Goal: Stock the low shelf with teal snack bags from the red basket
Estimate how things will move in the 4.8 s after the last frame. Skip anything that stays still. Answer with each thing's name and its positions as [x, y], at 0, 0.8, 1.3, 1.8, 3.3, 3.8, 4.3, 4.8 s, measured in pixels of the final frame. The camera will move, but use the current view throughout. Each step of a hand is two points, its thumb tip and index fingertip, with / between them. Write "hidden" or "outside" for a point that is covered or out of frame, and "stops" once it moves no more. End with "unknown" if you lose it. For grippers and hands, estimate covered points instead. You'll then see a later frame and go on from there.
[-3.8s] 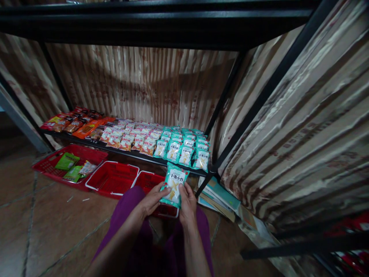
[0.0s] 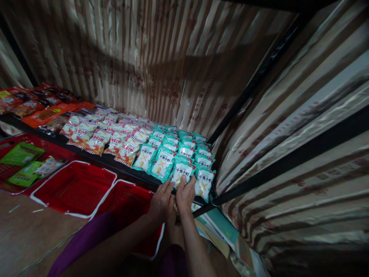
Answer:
left hand: [171, 197]/[175, 183] [173, 194]/[176, 181] [173, 194]/[177, 179] [173, 192]/[176, 179] [171, 184]/[174, 174] [174, 185]/[175, 175] [178, 184]/[181, 173] [181, 185]/[182, 173]
right hand: [185, 176]/[190, 174] [183, 177]/[192, 168] [180, 176]/[192, 169] [179, 174]/[193, 167] [178, 175]/[194, 168] [179, 178]/[192, 169] [182, 182]/[192, 171] [193, 185]/[204, 176]

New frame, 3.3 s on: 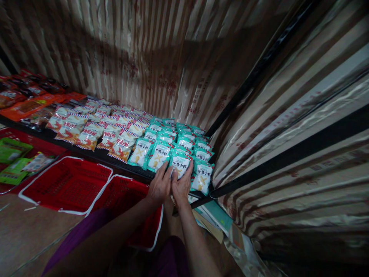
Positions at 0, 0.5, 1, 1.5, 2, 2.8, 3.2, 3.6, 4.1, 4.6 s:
left hand: [169, 178]/[172, 168] [172, 179]/[173, 169] [176, 178]/[179, 167] [179, 179]/[180, 167] [181, 180]/[181, 166] [185, 178]/[183, 166] [186, 178]/[183, 167] [185, 175]/[183, 165] [184, 175]/[184, 164] [182, 174]/[185, 165]
right hand: [176, 169]/[192, 161] [177, 172]/[191, 163] [180, 176]/[191, 164] [191, 179]/[202, 169] [194, 174]/[204, 165] [194, 171]/[203, 163] [198, 172]/[211, 166] stops

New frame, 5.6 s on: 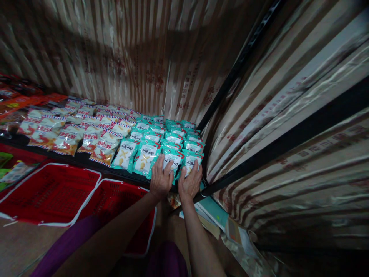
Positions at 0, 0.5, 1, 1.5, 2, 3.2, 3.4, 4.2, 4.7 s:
right hand: [185, 168]/[197, 161] [185, 168]/[196, 160] [184, 170]/[197, 161] [182, 171]/[191, 161] [179, 168]/[186, 157] [177, 171]/[189, 160] [178, 172]/[189, 162] [175, 177]/[181, 165] [176, 177]/[181, 166]

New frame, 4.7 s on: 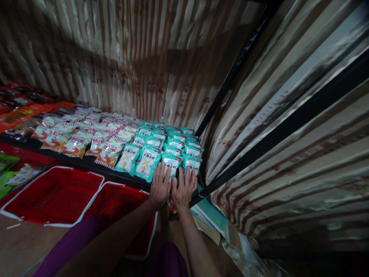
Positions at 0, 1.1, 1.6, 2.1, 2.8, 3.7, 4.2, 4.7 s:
left hand: [171, 180]/[170, 168] [169, 188]/[171, 177] [165, 185]/[168, 174] [170, 184]/[169, 170] [170, 181]/[170, 168] [171, 177]/[171, 166] [172, 176]/[173, 165] [175, 177]/[174, 166]
right hand: [176, 179]/[180, 168] [172, 187]/[174, 174] [171, 178]/[180, 169] [172, 169]/[184, 162] [174, 168]/[182, 159] [186, 166]/[200, 161] [185, 165]/[195, 159] [187, 164]/[199, 159]

